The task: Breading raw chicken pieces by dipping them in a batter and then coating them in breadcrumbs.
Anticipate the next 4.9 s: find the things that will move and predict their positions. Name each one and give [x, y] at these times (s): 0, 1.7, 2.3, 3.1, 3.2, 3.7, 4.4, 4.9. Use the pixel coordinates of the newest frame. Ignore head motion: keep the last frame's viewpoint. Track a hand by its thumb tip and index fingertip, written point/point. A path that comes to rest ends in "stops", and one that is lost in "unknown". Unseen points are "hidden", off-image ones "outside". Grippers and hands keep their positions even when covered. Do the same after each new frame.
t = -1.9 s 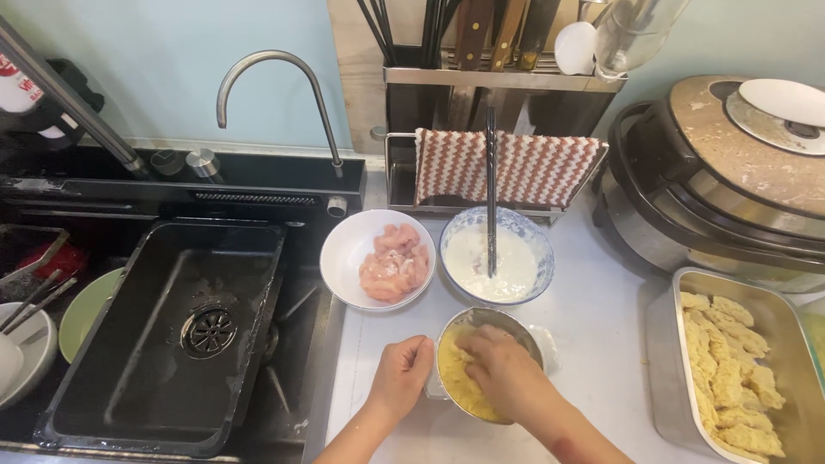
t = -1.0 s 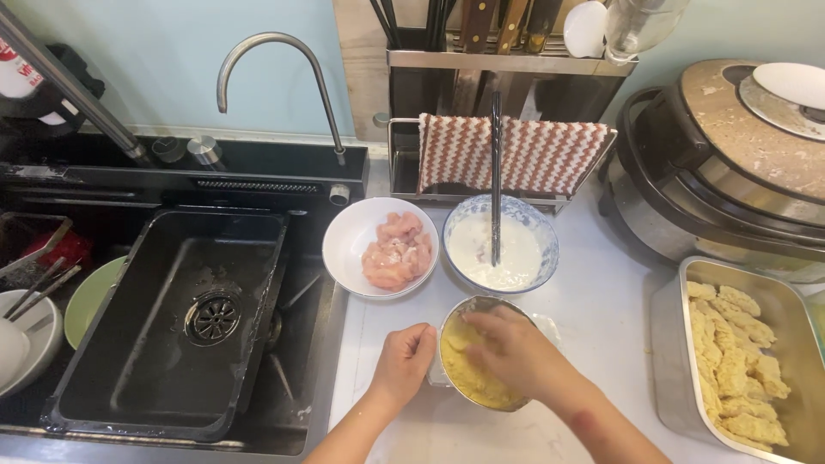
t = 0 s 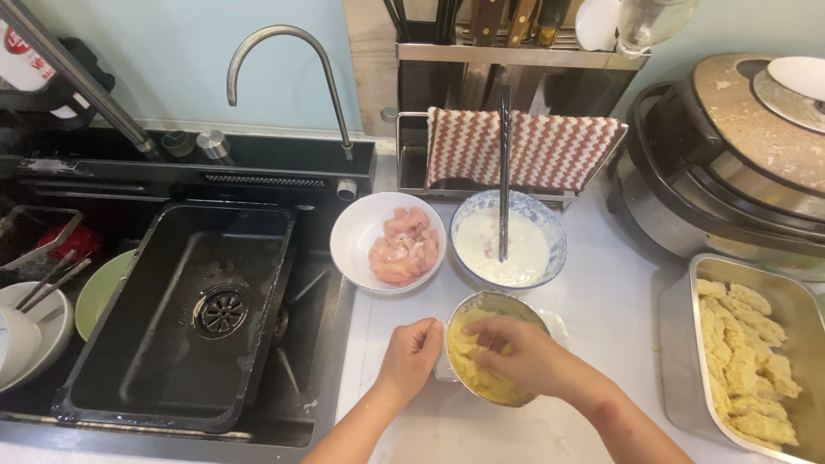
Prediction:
pair of black chopsticks: [504, 174] [504, 174] [504, 174] [608, 214] [588, 238] [588, 259] [630, 234] [630, 242]
chicken strip: [485, 354] [759, 347] hidden hidden hidden hidden hidden hidden
chicken strip: hidden hidden hidden hidden hidden [494, 242] [500, 219] [502, 234]
right hand: [480, 356]/[468, 329] [759, 349]/[740, 341] [721, 250]/[690, 254] [573, 201]/[571, 227] [553, 230]/[555, 243] [551, 269]/[543, 252] [677, 206]/[636, 229] [657, 209]/[619, 236]

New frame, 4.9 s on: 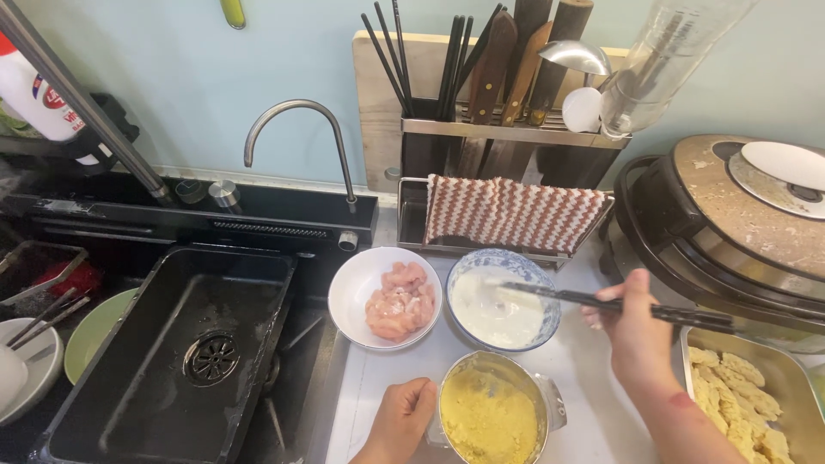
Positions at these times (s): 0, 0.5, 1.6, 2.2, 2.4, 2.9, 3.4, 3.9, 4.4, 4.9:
pair of black chopsticks: [616, 305] [696, 296] [726, 297] [723, 314] [688, 373] [644, 284] [505, 233] [498, 236] stops
chicken strip: [492, 291] [547, 277] [545, 279] [536, 303] [509, 381] [480, 401] [480, 401] [474, 402] [468, 404] [468, 409]
right hand: [639, 276]/[604, 299] [742, 263]/[693, 291] [784, 263]/[733, 290] [823, 282]/[768, 323] [691, 331]/[665, 367] [645, 237]/[613, 288] [511, 259]/[521, 257] [471, 437]/[465, 424] [470, 418]/[474, 375] [472, 419]/[470, 385]

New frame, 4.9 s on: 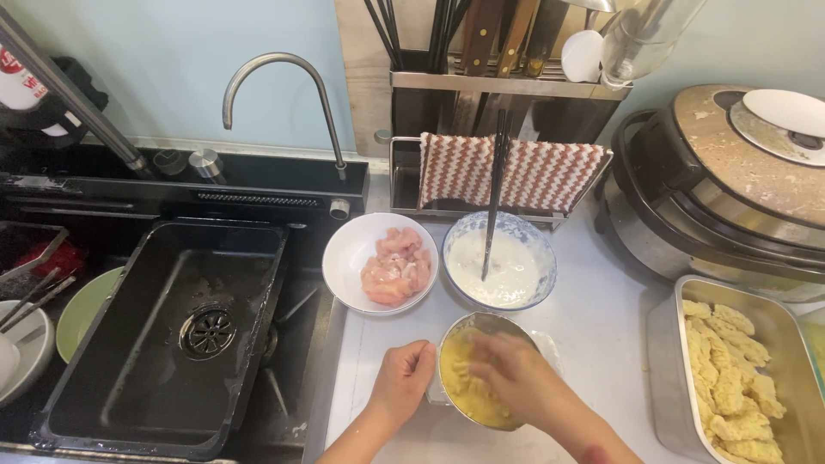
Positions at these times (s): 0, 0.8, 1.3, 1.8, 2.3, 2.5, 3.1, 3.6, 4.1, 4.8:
chicken strip: [469, 367] [465, 362] [462, 360] [460, 371] [468, 358] [464, 367] [464, 354] [482, 355] [709, 313] hidden
left hand: [434, 348]/[425, 373] [433, 350]/[425, 373] [432, 348]/[423, 373] [433, 349]/[423, 373] [435, 348]/[424, 374] [435, 348]/[425, 374] [434, 348]/[424, 374] [436, 351]/[426, 376] [414, 350]/[421, 362] [427, 353]/[426, 371]
right hand: [473, 376]/[470, 345] [469, 377]/[466, 348] [473, 378]/[465, 347] [469, 379]/[461, 352] [469, 374]/[462, 346] [472, 377]/[465, 354] [470, 369]/[466, 339] [478, 351]/[462, 347] [712, 310]/[696, 299] [568, 208]/[556, 214]

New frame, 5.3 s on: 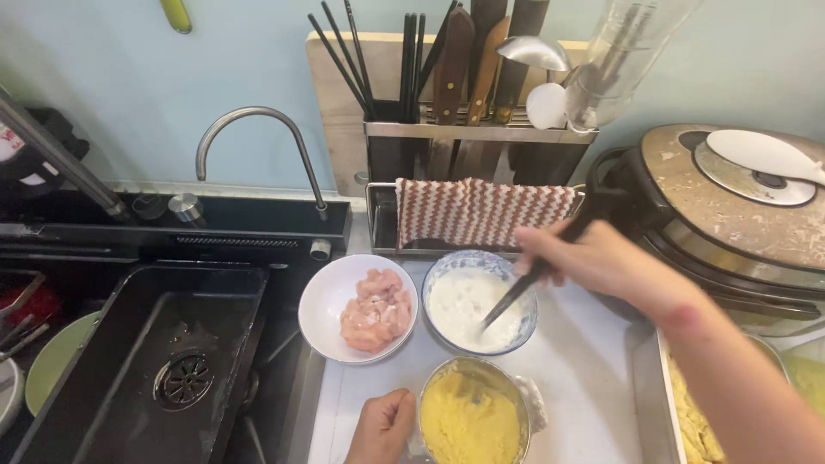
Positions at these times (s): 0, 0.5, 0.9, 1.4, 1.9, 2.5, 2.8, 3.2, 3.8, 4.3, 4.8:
pair of black chopsticks: [541, 267] [557, 282] [527, 323] [539, 315] [583, 287] [656, 308] [661, 311] [662, 314] [672, 314] [652, 356] [583, 310]
small chicken piece: hidden hidden hidden [454, 302] [458, 277] [511, 289] [516, 292] [518, 292] [519, 289] [487, 390] [440, 397]
right hand: [523, 235]/[524, 270] [527, 269]/[522, 278] [489, 337]/[483, 323] [504, 326]/[502, 312] [614, 258]/[577, 280] [681, 273]/[640, 301] [686, 276]/[645, 302] [691, 279]/[651, 307] [703, 279]/[661, 305] [651, 306]/[625, 353] [558, 280]/[548, 317]

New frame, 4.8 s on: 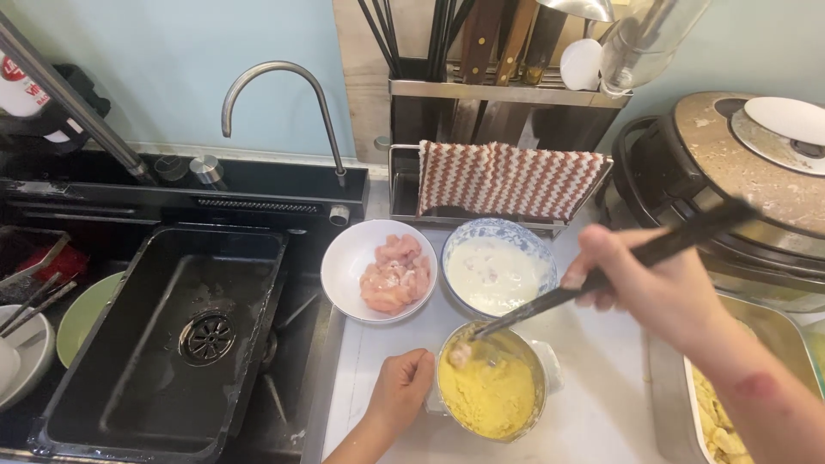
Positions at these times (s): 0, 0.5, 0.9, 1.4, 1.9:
pair of black chopsticks: [612, 268] [515, 212] [495, 209] stops
right hand: [589, 238]/[575, 276] [498, 172]/[510, 219] [485, 376]/[488, 386] [481, 386]/[468, 366] [475, 378]/[461, 353]

